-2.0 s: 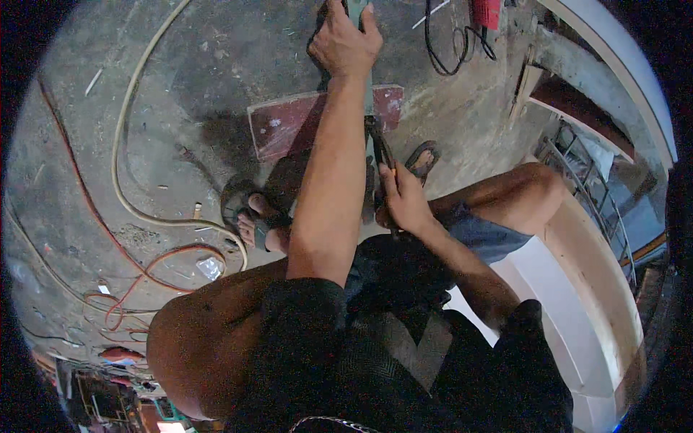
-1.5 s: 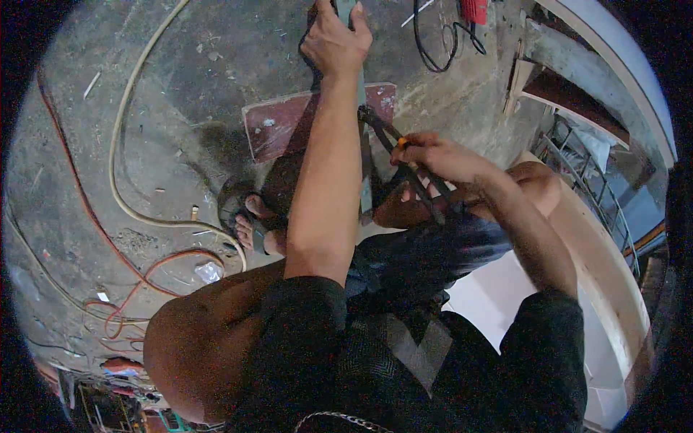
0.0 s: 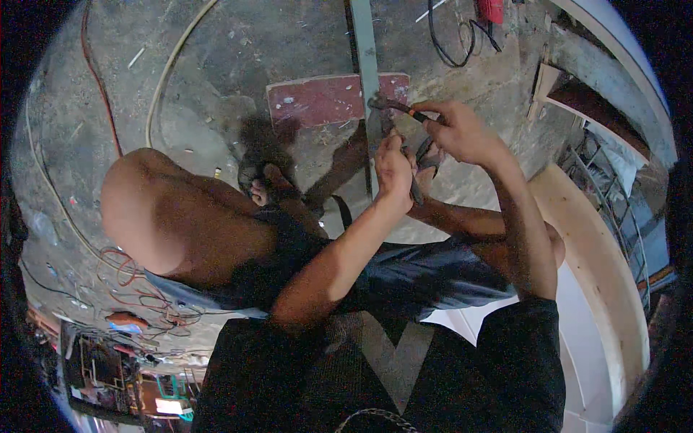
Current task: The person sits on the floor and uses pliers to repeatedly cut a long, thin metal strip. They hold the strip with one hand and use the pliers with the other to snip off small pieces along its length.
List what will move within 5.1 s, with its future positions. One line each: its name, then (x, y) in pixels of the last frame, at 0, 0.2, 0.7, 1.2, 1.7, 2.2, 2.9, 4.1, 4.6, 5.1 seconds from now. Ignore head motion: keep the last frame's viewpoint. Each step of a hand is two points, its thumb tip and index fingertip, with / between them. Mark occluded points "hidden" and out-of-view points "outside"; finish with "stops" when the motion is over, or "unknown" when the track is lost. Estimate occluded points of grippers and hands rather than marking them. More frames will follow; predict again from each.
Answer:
black long-handled pliers with orange bands: (405, 128) (406, 125) (400, 121) (402, 118) (397, 122) (396, 134) (450, 137) (412, 130) stops
left hand: (392, 132)/(405, 144) (392, 130)/(405, 140) (391, 120)/(412, 120) (376, 89)/(407, 88) (377, 97)/(396, 115) (392, 111)/(393, 123) (434, 105)/(458, 117) (352, 24)/(345, 14) (359, 24)/(346, 17) (353, 23)/(347, 16)
right hand: (427, 125)/(415, 109) (427, 119)/(414, 105) (410, 130)/(405, 115) (413, 114)/(406, 107) (417, 135)/(406, 120) (409, 160)/(403, 142) (449, 158)/(449, 148) (430, 144)/(407, 140) (429, 136)/(408, 133) (427, 137)/(406, 131)

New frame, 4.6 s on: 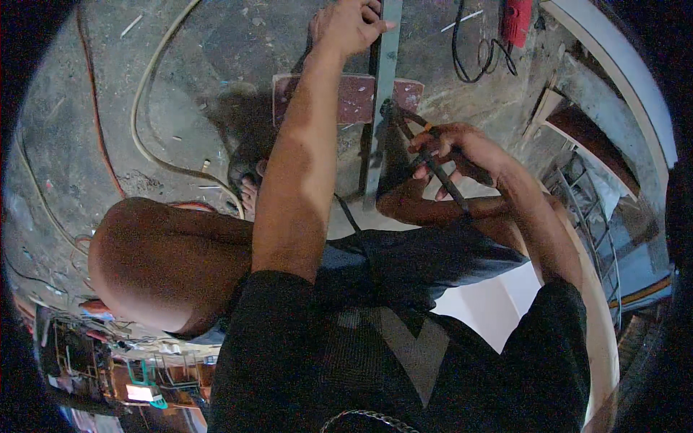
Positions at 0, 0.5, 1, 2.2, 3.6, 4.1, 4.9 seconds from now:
black long-handled pliers with orange bands: (426, 143) (424, 141) (421, 141) (399, 152) (409, 143) (394, 143) (455, 92)
long gray-green metal strip: (387, 67) (387, 66) (386, 67) (388, 73) (383, 65) (380, 39) (401, 24)
left hand: (386, 24)/(371, 13) (380, 22)/(373, 12) (380, 20)/(374, 12) (372, 21)/(369, 18) (384, 26)/(369, 20) (348, 53)/(321, 49) (392, 151)/(387, 129)
right hand: (442, 156)/(418, 147) (438, 155)/(415, 144) (422, 127)/(409, 139) (390, 151)/(396, 171) (414, 138)/(399, 143) (393, 132)/(381, 142) (444, 91)/(432, 85)

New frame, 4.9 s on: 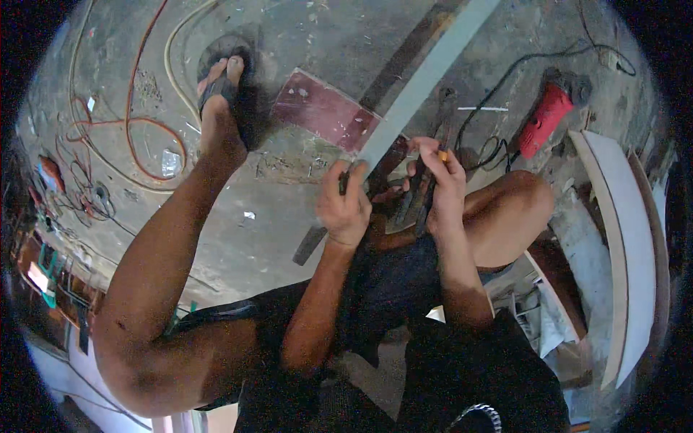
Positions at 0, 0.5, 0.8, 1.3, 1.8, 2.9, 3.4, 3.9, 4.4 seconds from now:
black long-handled pliers with orange bands: (436, 158) (433, 151) (436, 155) (418, 200) (393, 208) (377, 195) (367, 191) stops
long gray-green metal strip: (424, 82) (425, 80) (424, 80) (424, 96) (392, 97) (380, 109) stops
left hand: (355, 186)/(360, 162) (361, 187)/(373, 141) (363, 186)/(380, 137) (372, 182)/(369, 151) (354, 166)/(348, 174) (360, 160)/(385, 159) (356, 155)/(378, 157) stops
right hand: (427, 151)/(419, 143) (427, 147)/(420, 136) (431, 149)/(424, 138) (415, 206)/(402, 195) (395, 222)/(381, 205) (375, 206)/(362, 195) (362, 185)/(352, 186) (365, 175)/(356, 181) (369, 182)/(358, 189)

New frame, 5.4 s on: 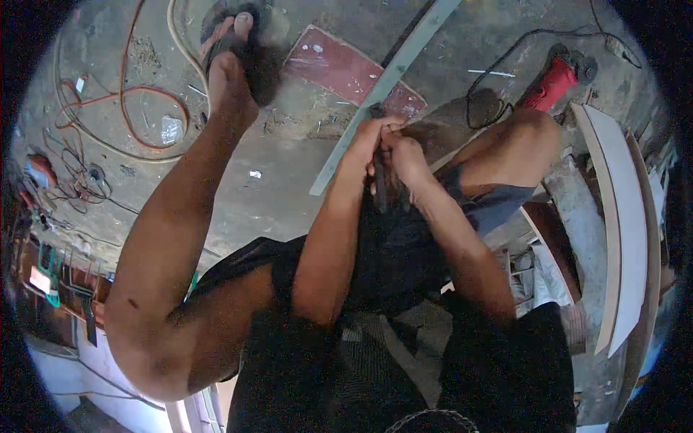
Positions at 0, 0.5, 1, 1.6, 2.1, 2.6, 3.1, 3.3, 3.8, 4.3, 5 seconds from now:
black long-handled pliers with orange bands: (384, 154) (368, 155) (397, 144) (392, 140) (394, 139) (395, 142) (399, 145) (397, 140) (398, 146) (391, 148) (384, 151)
left hand: (399, 119)/(401, 127) (384, 134)/(388, 125) (390, 119)/(397, 138) (376, 118)/(391, 136) (380, 117)/(394, 127) (380, 119)/(396, 128) (385, 118)/(406, 127) (382, 117)/(400, 132) stops
right hand: (392, 127)/(385, 147) (372, 136)/(370, 142) (400, 143)/(391, 147) (395, 138)/(391, 139) (389, 127)/(389, 138) (388, 124)/(384, 135) (392, 126)/(391, 131) (393, 126)/(395, 137) (393, 125)/(390, 127) (383, 126)/(391, 133) (380, 137)/(390, 141)

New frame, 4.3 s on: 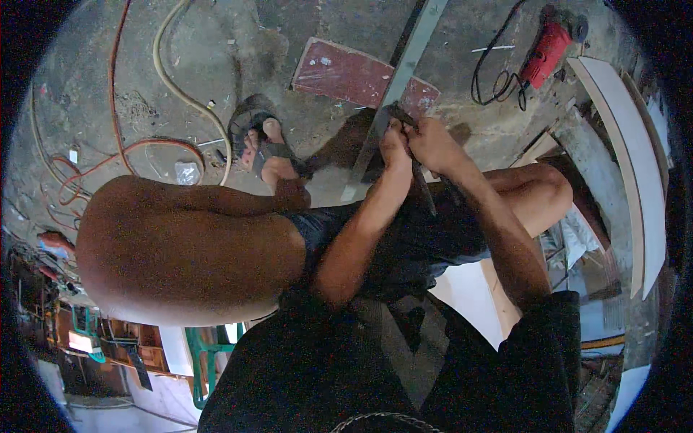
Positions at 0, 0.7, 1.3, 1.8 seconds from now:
left hand: (388, 114)/(402, 117) (391, 118)/(404, 122) (397, 130)/(419, 134) (392, 125)/(412, 144)
right hand: (402, 127)/(409, 130) (400, 137)/(409, 138) (420, 150)/(424, 144) (432, 159)/(429, 139)

